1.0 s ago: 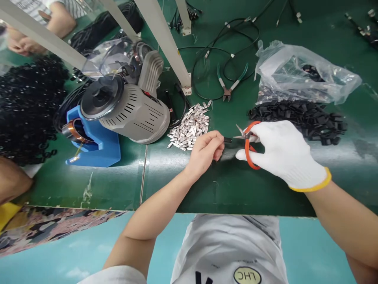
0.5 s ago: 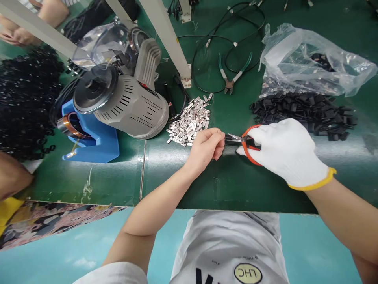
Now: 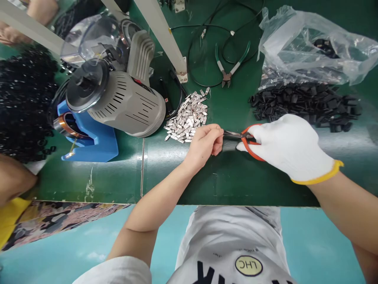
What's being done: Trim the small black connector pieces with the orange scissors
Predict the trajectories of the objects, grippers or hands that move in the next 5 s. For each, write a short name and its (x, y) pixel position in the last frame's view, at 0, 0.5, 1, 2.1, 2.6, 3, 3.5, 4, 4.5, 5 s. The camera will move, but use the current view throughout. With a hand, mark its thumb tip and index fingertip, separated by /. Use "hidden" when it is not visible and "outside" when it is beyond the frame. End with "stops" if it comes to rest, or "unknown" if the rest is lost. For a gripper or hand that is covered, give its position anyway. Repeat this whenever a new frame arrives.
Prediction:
orange-handled scissors: (247, 139) (248, 142) (247, 140) (246, 143) (248, 142) (249, 142) (255, 148) (247, 140) (249, 134) (250, 135)
small black connector piece: (226, 135) (228, 136) (228, 132) (227, 135) (230, 136) (231, 132) (229, 131) (228, 131) (229, 124) (231, 125)
left hand: (226, 132)/(217, 142) (226, 135)/(218, 143) (224, 134)/(217, 143) (222, 136)/(215, 143) (226, 134)/(217, 144) (228, 129)/(228, 140) (228, 127)/(230, 135) (226, 134)/(226, 140) (230, 129)/(230, 138) (231, 130)/(231, 139)
right hand: (247, 142)/(263, 146) (243, 148)/(264, 149) (241, 146)/(259, 140) (241, 147)/(261, 147) (246, 146)/(267, 145) (244, 145)/(262, 144) (240, 157)/(259, 168) (244, 142)/(258, 136) (251, 136)/(261, 131) (251, 137)/(264, 136)

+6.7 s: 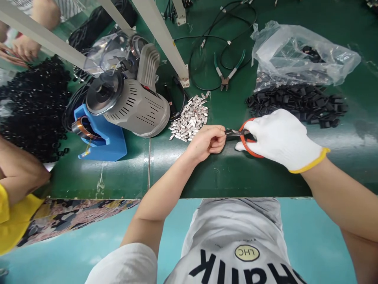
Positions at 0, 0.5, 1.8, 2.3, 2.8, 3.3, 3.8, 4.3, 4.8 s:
orange-handled scissors: (245, 136) (243, 136) (247, 138) (248, 139) (249, 138) (255, 141) (257, 138) (286, 118) (276, 123)
small black connector piece: (228, 132) (227, 133) (228, 132) (229, 131) (228, 132) (230, 127) (231, 122) (256, 130) (256, 130)
small silver metal insert: hidden hidden hidden hidden hidden hidden (220, 117) (227, 120) (257, 132)
left hand: (227, 136)/(216, 139) (225, 137)/(214, 139) (227, 137)/(219, 142) (227, 133)/(219, 141) (227, 134)/(220, 143) (227, 130)/(229, 135) (215, 125)/(221, 124) (223, 125)/(227, 129) (254, 136)/(257, 137)
right hand: (240, 144)/(253, 134) (240, 143)/(253, 135) (244, 143)/(262, 139) (239, 144)/(261, 144) (244, 143)/(261, 137) (242, 148)/(263, 150) (242, 145)/(254, 159) (277, 125)/(300, 125) (273, 127)/(290, 125)

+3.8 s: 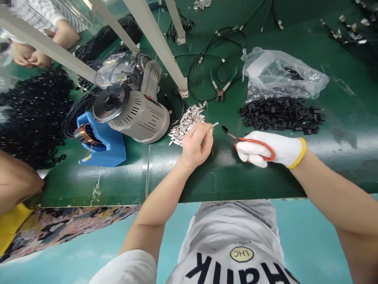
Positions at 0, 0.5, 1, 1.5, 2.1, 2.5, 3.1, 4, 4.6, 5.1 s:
orange-handled scissors: (247, 143) (272, 126) (264, 130) (278, 117) (249, 135) (231, 155) (239, 162) (239, 138) (236, 143) (236, 143)
small black connector piece: (225, 129) (248, 136) (248, 136) (248, 136) hidden hidden hidden hidden hidden hidden
small silver metal insert: (215, 125) (221, 127) (248, 138) (233, 125) (206, 134) hidden hidden hidden hidden hidden
left hand: (211, 132)/(215, 131) (218, 132)/(221, 135) (244, 141)/(247, 142) (229, 129)/(230, 134) (190, 123)/(190, 126) (263, 81)/(269, 85) unknown
right hand: (234, 149)/(245, 161) (264, 132)/(284, 132) (262, 134)/(276, 132) (271, 121)/(288, 121) (247, 141)/(259, 136) (232, 159)/(240, 153) (235, 152)/(238, 151) (235, 143)/(243, 137) (234, 145)/(243, 141) (233, 145)/(243, 143)

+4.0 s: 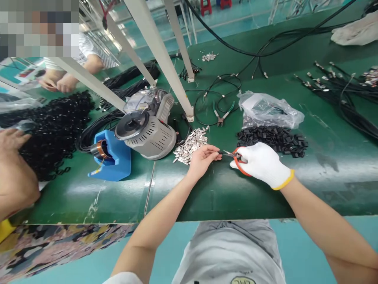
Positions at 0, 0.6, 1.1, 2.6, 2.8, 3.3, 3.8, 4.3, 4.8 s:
orange-handled scissors: (237, 158) (235, 162) stops
small black connector piece: (221, 152) (220, 156) (221, 157) (223, 160) stops
left hand: (221, 153)/(219, 151) (219, 155)/(218, 153) (221, 157)/(220, 156) (226, 161)/(219, 157) (227, 160)/(219, 156) (225, 160)/(221, 159) stops
right hand: (234, 162)/(241, 157) (233, 163)/(241, 161) (232, 163)/(241, 162) (231, 170)/(244, 167) (229, 170)/(242, 165) (228, 173)/(243, 165) (228, 175)/(241, 164) (228, 174)/(243, 165) (230, 171)/(245, 165)

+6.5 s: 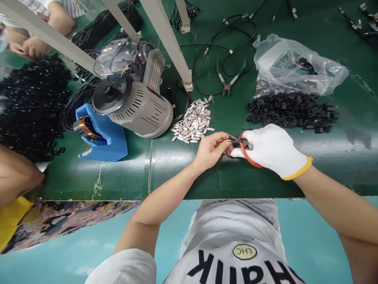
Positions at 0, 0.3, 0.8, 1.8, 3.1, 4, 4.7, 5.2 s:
left hand: (234, 140)/(233, 141) (235, 141)/(233, 142) (234, 140)/(235, 141) (233, 140)/(235, 141) (236, 142)/(237, 146) (238, 146)/(239, 148) (237, 143)/(238, 145) (232, 141)/(233, 149)

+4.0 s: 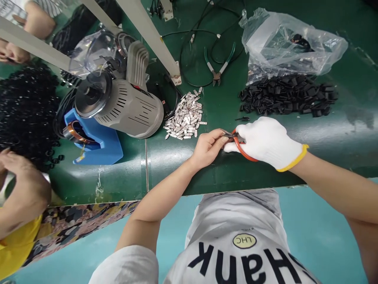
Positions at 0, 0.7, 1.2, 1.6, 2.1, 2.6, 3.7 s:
orange-handled scissors: (238, 141) (236, 137) (233, 140) (232, 142) (233, 149) (238, 139) (242, 121)
small black connector piece: (228, 135) (225, 131) (222, 133) (220, 138) (215, 143) (213, 148) (223, 132)
left hand: (229, 139)/(231, 140) (227, 135)/(230, 137) (223, 134)/(224, 142) (219, 138)/(218, 147) (214, 142)/(206, 154) (214, 145)/(205, 156) (225, 137)/(231, 145)
right hand: (228, 146)/(247, 138) (227, 142)/(244, 137) (224, 147)/(242, 141) (219, 150)/(240, 146) (216, 159)/(238, 150) (219, 144)/(232, 150) (225, 134)/(228, 121)

